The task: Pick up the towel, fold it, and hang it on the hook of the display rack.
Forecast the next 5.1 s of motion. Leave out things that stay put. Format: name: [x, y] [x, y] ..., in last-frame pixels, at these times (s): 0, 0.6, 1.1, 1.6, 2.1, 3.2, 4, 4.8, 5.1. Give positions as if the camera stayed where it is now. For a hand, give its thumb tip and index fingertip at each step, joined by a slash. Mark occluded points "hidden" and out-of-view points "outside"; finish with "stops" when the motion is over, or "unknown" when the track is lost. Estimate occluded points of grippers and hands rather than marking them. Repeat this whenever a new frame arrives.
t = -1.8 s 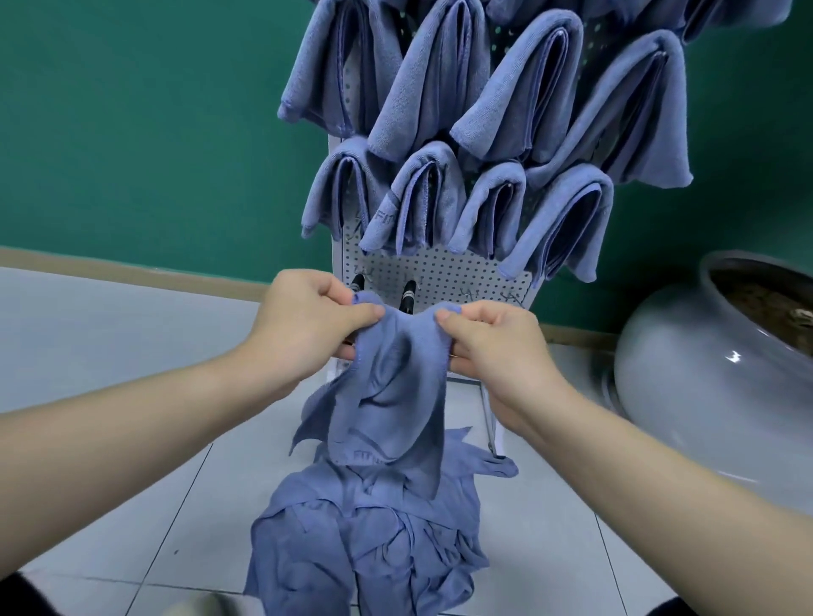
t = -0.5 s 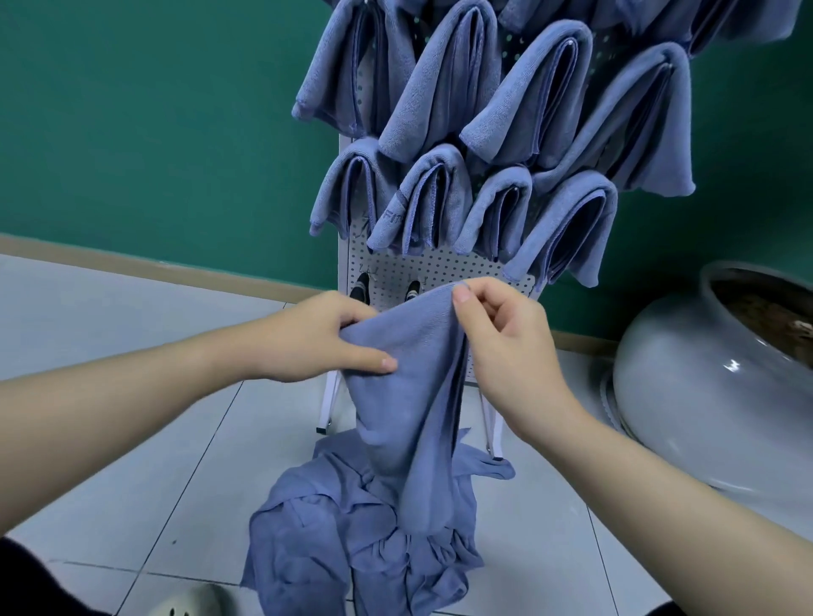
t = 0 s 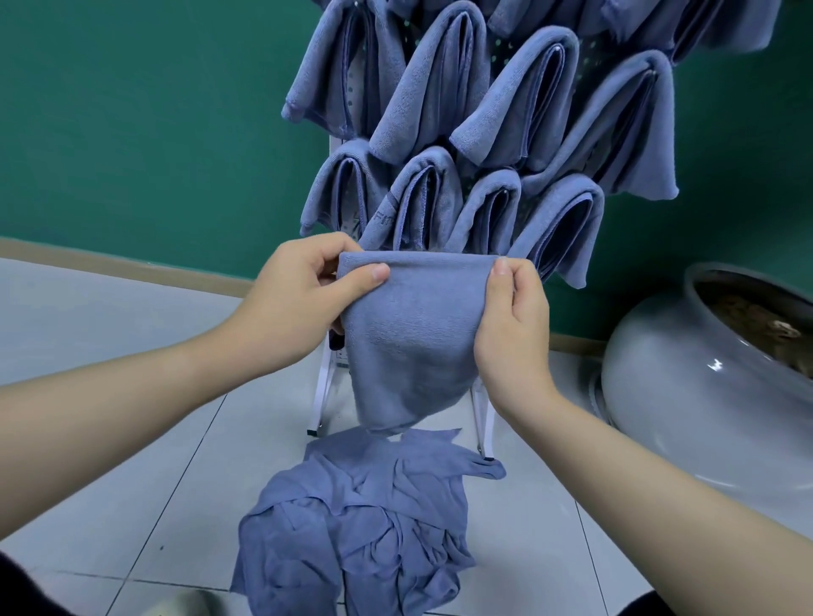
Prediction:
blue towel: [413, 333] [414, 351] [393, 364] [397, 358] [396, 355] [517, 259] [445, 327] [375, 287] [377, 320]
left hand: [376, 269]/[362, 287] [396, 312]/[405, 296] [400, 308]/[391, 278] [401, 329]/[398, 331] [414, 308]/[405, 290] [435, 392]/[436, 392] [433, 351]/[431, 338] [372, 248]/[396, 257] [402, 279]/[397, 285]
right hand: [500, 261]/[486, 286] [460, 261]/[433, 267] [436, 292]/[417, 305] [420, 305]/[396, 325] [422, 295]/[398, 309] [635, 143]/[578, 139] [534, 235]/[503, 236] [410, 318]/[431, 223] [432, 303]/[416, 260]

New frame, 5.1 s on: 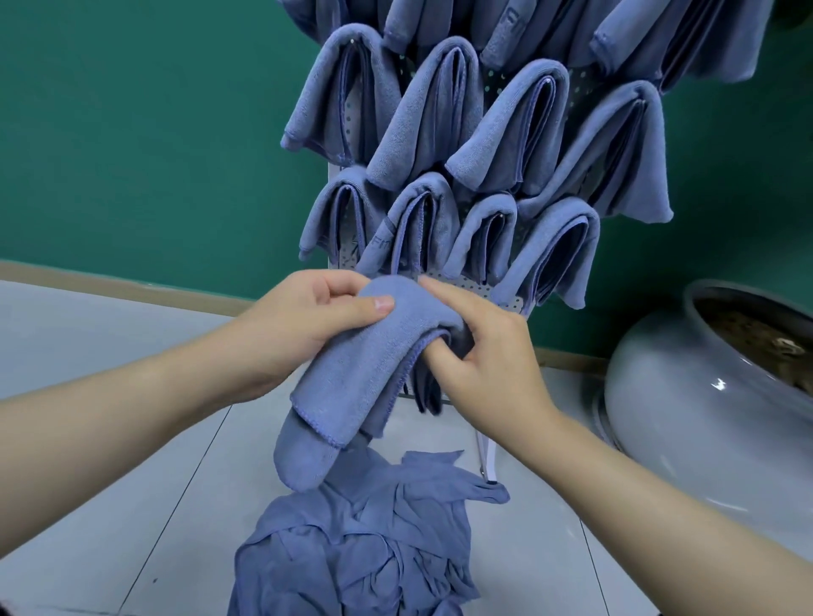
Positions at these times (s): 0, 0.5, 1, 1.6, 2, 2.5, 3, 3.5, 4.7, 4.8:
blue towel: [375, 345] [393, 347] [334, 255] [334, 244] [340, 256] [337, 283] [343, 277] stops
blue towel: hidden hidden hidden hidden hidden hidden [382, 490] [392, 501] [396, 408] [398, 405]
left hand: [398, 309]/[393, 313] [418, 352]/[407, 323] [309, 266]/[332, 258] [319, 251]/[335, 252] [330, 264]/[342, 263] [318, 335]/[315, 330] [346, 493]/[347, 460] [369, 497]/[370, 506] [320, 309]/[311, 342] [323, 309]/[308, 343]
right hand: [429, 331]/[412, 288] [422, 314]/[436, 330] [374, 274]/[373, 285] [379, 261]/[368, 256] [377, 278]/[365, 269] [374, 327]/[384, 300] [410, 492]/[414, 472] [418, 469]/[418, 490] [506, 293]/[498, 324] [498, 307]/[504, 343]

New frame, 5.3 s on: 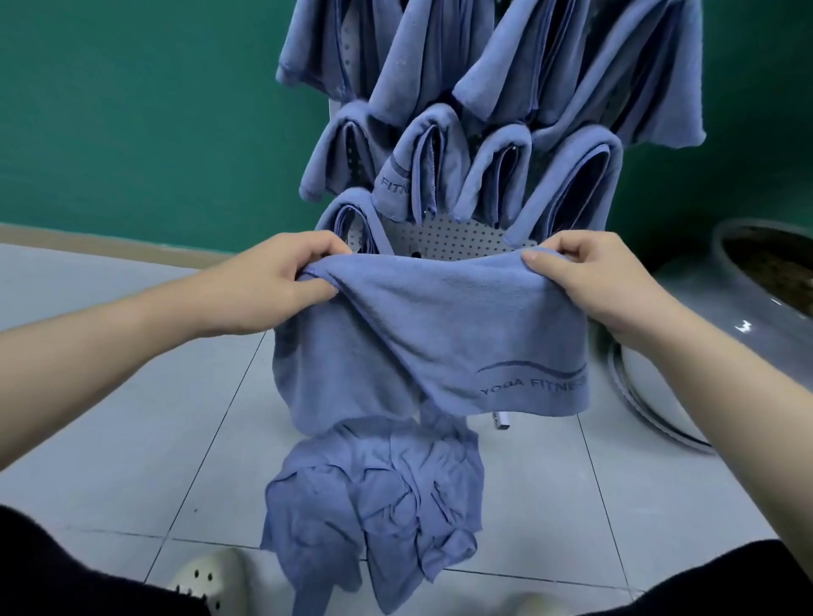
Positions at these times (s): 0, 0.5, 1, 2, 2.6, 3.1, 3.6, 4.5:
blue towel: [429, 333] [422, 332] [412, 358] [404, 356] [402, 326] [404, 322] [379, 326] [371, 329]
left hand: [330, 286]/[352, 283] [326, 254]/[322, 258] [373, 256]/[402, 294] [404, 287]/[421, 297] [391, 275]/[414, 276] [384, 239]/[412, 259] [354, 236]/[355, 243] [397, 262]/[372, 258]
right hand: [523, 251]/[532, 273] [487, 266]/[494, 279] [418, 295]/[431, 299] [405, 318]/[396, 315] [409, 303]/[401, 309] [403, 291]/[408, 289] [408, 248]/[408, 279] [425, 248]/[417, 278]

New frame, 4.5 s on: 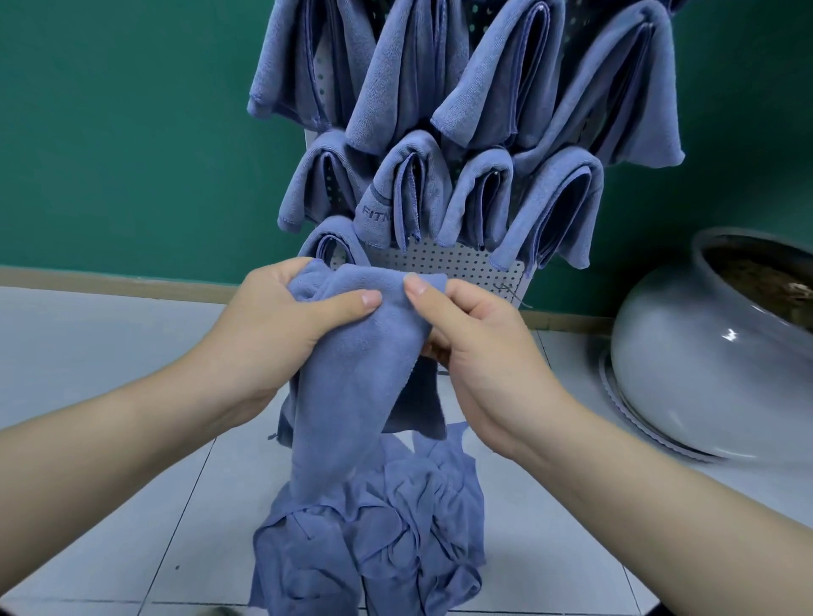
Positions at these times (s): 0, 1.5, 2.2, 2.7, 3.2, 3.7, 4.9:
blue towel: [358, 375] [382, 321] [391, 322] [398, 362] [391, 401] [398, 387] [423, 381]
left hand: [383, 303]/[356, 297] [231, 214]/[252, 243] [241, 222]/[234, 234] [274, 297]/[276, 292] [374, 305]/[364, 317] [382, 335]/[412, 317] [383, 298]/[346, 329]
right hand: [412, 287]/[405, 316] [524, 249]/[520, 259] [543, 244]/[571, 240] [504, 301]/[500, 310] [421, 312]/[430, 341] [407, 313]/[387, 334] [510, 249]/[516, 306]

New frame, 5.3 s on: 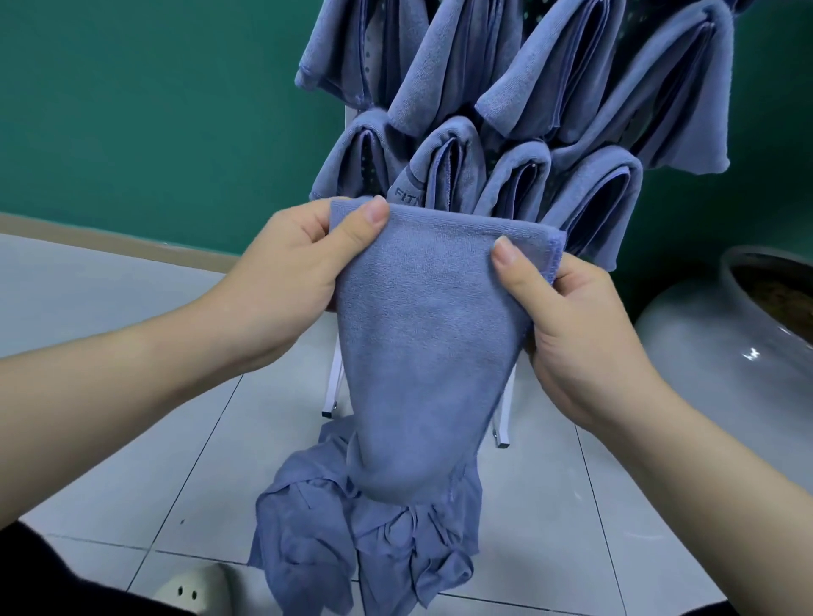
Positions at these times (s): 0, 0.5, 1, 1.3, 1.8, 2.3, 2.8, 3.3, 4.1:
blue towel: [429, 343] [444, 332] [413, 320] [411, 337] [460, 321] [419, 337] [467, 299] [518, 291] [463, 355]
left hand: [386, 207]/[401, 238] [423, 300]/[422, 281] [412, 266]/[403, 245] [418, 281]/[416, 250] [442, 313]/[469, 294] [467, 284]/[418, 253] [493, 356]/[477, 323] [488, 413]/[454, 393] [481, 363]/[479, 343]
right hand: [503, 248]/[469, 256] [509, 228]/[478, 248] [453, 253]/[428, 293] [448, 273]/[428, 309] [487, 274]/[456, 293] [450, 259]/[437, 256] [530, 169]/[480, 174] [635, 155]/[587, 160] [570, 266]/[539, 268]

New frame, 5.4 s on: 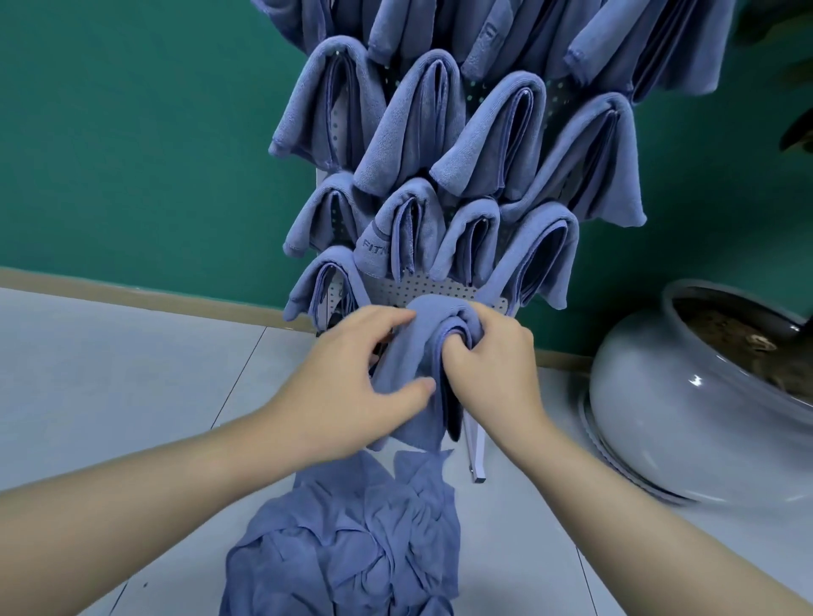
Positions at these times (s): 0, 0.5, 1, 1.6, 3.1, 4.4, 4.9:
blue towel: [426, 349] [415, 346] [403, 260] [399, 265] [407, 280] [407, 280] hidden
blue towel: hidden hidden hidden hidden [357, 527] [395, 363] [357, 400]
left hand: [431, 381]/[423, 320] [410, 347]/[407, 331] [380, 258]/[390, 262] [382, 263]/[393, 262] [331, 507]/[334, 511] [425, 343]/[425, 343] [361, 302]/[378, 309]
right hand: [457, 338]/[452, 347] [428, 342]/[450, 365] [435, 272]/[422, 269] [427, 275]/[418, 277] [376, 520]/[388, 493] [419, 210]/[443, 268] [395, 365]/[417, 392]

